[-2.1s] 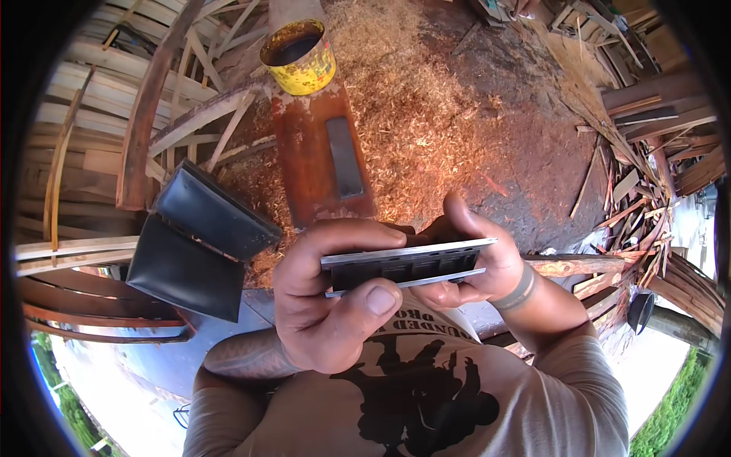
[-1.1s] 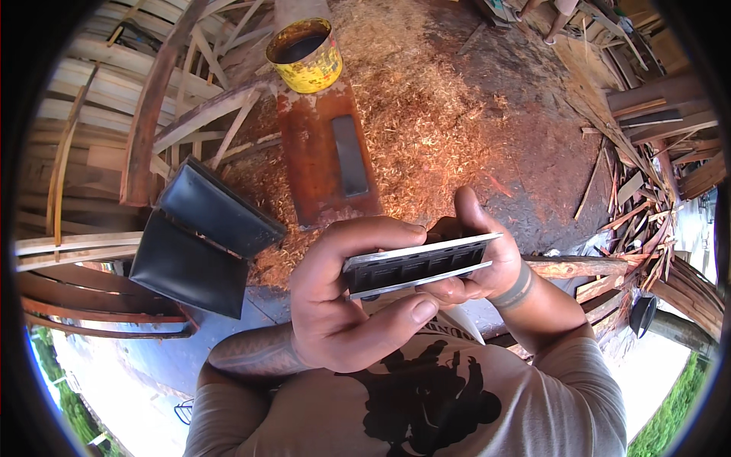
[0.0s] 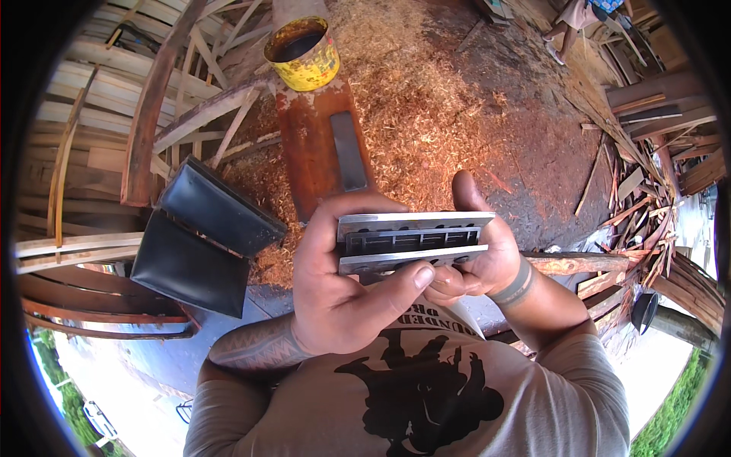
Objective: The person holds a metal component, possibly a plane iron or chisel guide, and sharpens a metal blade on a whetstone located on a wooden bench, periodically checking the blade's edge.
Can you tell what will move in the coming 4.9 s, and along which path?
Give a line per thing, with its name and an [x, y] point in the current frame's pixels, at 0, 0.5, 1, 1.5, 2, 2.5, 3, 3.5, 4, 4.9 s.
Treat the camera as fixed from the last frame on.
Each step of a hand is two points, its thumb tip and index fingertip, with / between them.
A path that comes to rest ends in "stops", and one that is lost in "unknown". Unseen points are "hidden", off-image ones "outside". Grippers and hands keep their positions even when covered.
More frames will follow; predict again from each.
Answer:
black and silver blade sharpening holder: [412, 241] [393, 220] [394, 212] [396, 225] [412, 233] [407, 226] [399, 248] [384, 233] [410, 227] [436, 246]
left hand: [420, 269]/[391, 204] [392, 235]/[374, 194] [378, 224]/[380, 169] [367, 189]/[406, 171] [394, 191]/[419, 170] [385, 181]/[406, 161] [386, 203]/[409, 190] [385, 184]/[407, 176] [438, 264]/[425, 170] [445, 287]/[439, 181]
right hand: [458, 169]/[431, 271] [459, 177]/[411, 237] [446, 222]/[407, 235] [408, 275]/[385, 261] [406, 276]/[386, 265] [408, 276]/[385, 264] [388, 287]/[374, 280] [375, 275]/[368, 269] [397, 286]/[389, 272] [409, 299]/[389, 277]

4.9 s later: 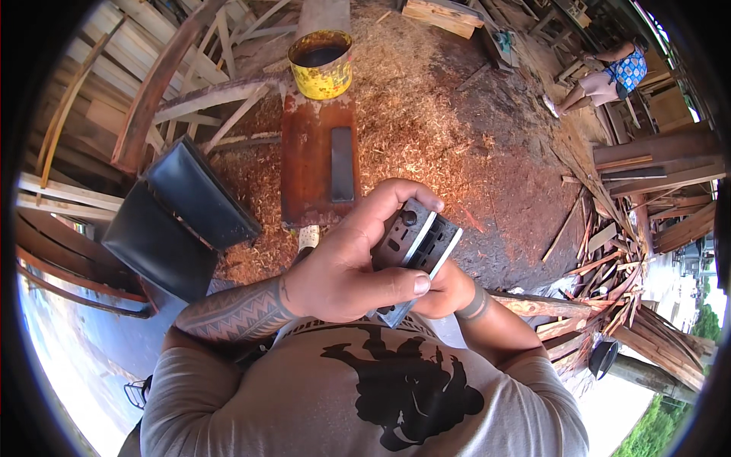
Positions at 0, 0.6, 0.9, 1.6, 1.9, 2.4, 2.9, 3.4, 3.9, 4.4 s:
black and silver blade sharpening holder: [418, 254] [428, 259] [428, 255] [415, 250] [414, 247] [424, 248] [419, 250] [378, 244] [372, 253] [308, 231]
left hand: [424, 286]/[431, 199] [430, 278]/[445, 204] [433, 268]/[442, 197] [428, 218]/[430, 188] [415, 224]/[420, 184] [430, 280]/[428, 188] [405, 313]/[413, 183] [379, 311]/[387, 186] [368, 316]/[368, 203] [315, 299]/[291, 202]
right hand: [385, 301]/[371, 278] [395, 305]/[379, 281] [403, 304]/[385, 285] [413, 290]/[385, 278] [415, 288]/[386, 277] [426, 293]/[400, 275] [426, 291]/[396, 275] [379, 285]/[364, 290] [373, 295]/[359, 284] [327, 276]/[305, 252]

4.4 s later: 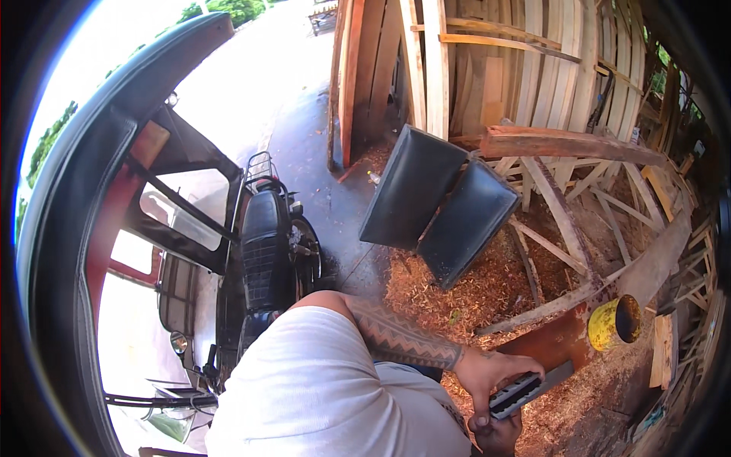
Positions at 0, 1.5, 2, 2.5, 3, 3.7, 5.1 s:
black and silver blade sharpening holder: [515, 395] [585, 333] [590, 383] [595, 359] [604, 348] [595, 363] [521, 347]
left hand: [475, 424]/[537, 379] [561, 350]/[609, 329] [570, 386]/[630, 375] [571, 371]/[609, 365] [590, 358]/[618, 347] [564, 382]/[622, 347] [538, 334]/[543, 340]
right hand: [476, 414]/[485, 386] [588, 346]/[583, 353] [591, 386]/[597, 372] [583, 384]/[574, 399] [599, 373]/[608, 380] [578, 376]/[579, 372] [563, 357]/[604, 347]

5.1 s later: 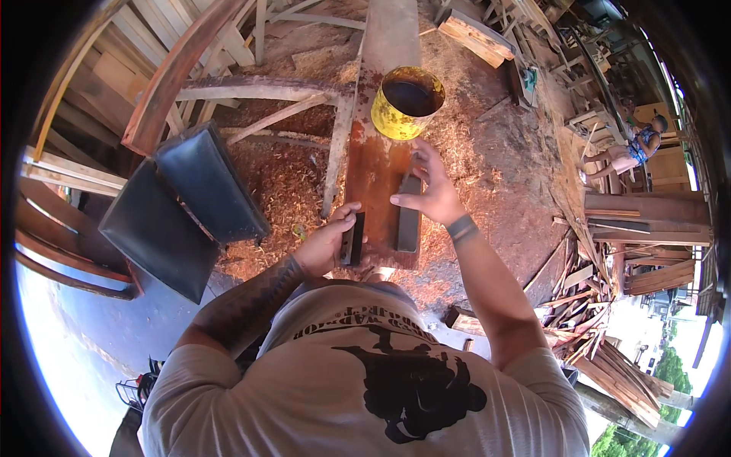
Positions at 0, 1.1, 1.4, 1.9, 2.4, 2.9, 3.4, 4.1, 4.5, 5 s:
black and silver blade sharpening holder: [353, 239] [344, 211] [349, 208] [367, 205] [389, 211] [387, 213] [383, 212] [382, 213] [377, 224] [379, 221]
left hand: [348, 216]/[360, 206] [330, 186]/[352, 194] [332, 184]/[354, 189] [358, 197]/[374, 181] [369, 180]/[402, 187] [371, 173]/[403, 187] [365, 173]/[389, 178] [364, 170]/[405, 187] [366, 177]/[395, 204] [370, 174]/[405, 175]
right hand: [394, 200]/[419, 141] [395, 224]/[398, 183] [396, 225]/[398, 183] [389, 236]/[398, 153] [389, 249]/[392, 166] [386, 250]/[391, 169] [376, 244]/[385, 171] [391, 252]/[412, 155] [406, 209]/[406, 199] [428, 198]/[428, 187]

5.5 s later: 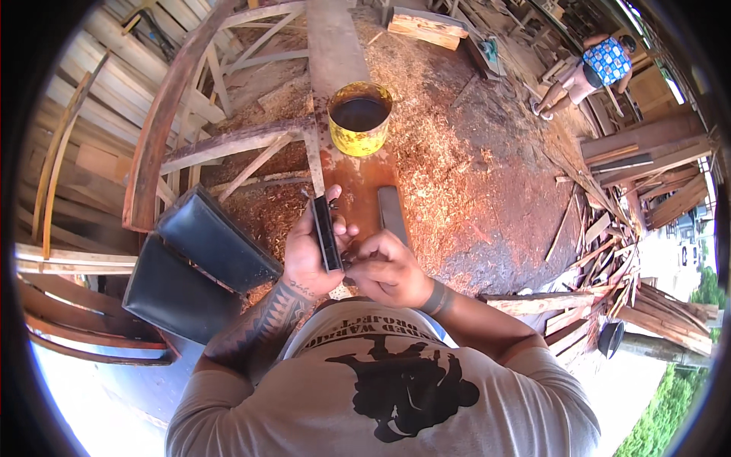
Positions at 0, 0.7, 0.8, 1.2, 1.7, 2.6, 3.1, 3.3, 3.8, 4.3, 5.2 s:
black and silver blade sharpening holder: [327, 234] [317, 250] [313, 254] [286, 264] [270, 265] [272, 256] [277, 254] [276, 252] [297, 252] [306, 250] [323, 264]
thin slotted steel planer blade: hidden [381, 201] [374, 204] [402, 205] [506, 210] [560, 231] [571, 225] [477, 175] [368, 212] [374, 222] [358, 239]
left hand: [310, 200]/[336, 189] [296, 220]/[324, 218] [291, 224]/[317, 220] [266, 233]/[290, 228] [251, 234]/[275, 229] [250, 225]/[277, 221] [253, 220]/[281, 220] [255, 219]/[282, 220] [262, 224]/[293, 232] [259, 216]/[296, 219] [288, 218]/[324, 228]
right hand: [356, 274]/[354, 269] [373, 212]/[387, 210] [375, 212]/[385, 209] [417, 214]/[418, 199] [503, 223]/[521, 196] [547, 242]/[577, 218] [557, 233]/[587, 213] [476, 189]/[495, 175] [374, 218]/[380, 216] [381, 226]/[388, 215] [347, 312]/[308, 197]

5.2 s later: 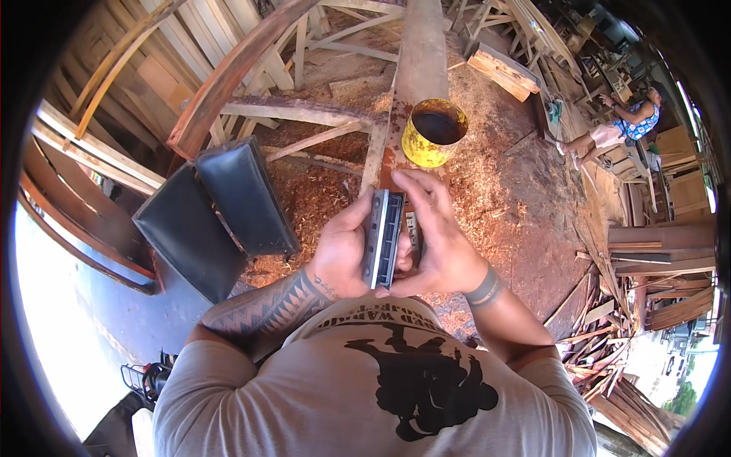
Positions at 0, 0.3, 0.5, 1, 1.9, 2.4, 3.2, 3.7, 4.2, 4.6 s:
black and silver blade sharpening holder: [384, 239] [393, 243] [394, 241] [393, 239] [394, 239] [396, 240] [393, 236] [373, 233] [360, 238] [361, 228]
left hand: [362, 188]/[396, 207] [369, 193]/[405, 211] [371, 191]/[412, 211] [370, 190]/[412, 209] [370, 187]/[409, 198] [374, 186]/[415, 196] [375, 192]/[406, 211] [347, 199]/[382, 208] [328, 208]/[362, 213] [326, 200]/[365, 202]
right hand: [385, 291]/[400, 173] [385, 294]/[412, 173] [386, 289]/[404, 174] [389, 283]/[405, 179] [402, 281]/[409, 186] [397, 283]/[402, 183] [380, 289]/[432, 172] [416, 238]/[419, 165] [418, 249]/[411, 214] [416, 241]/[407, 211]

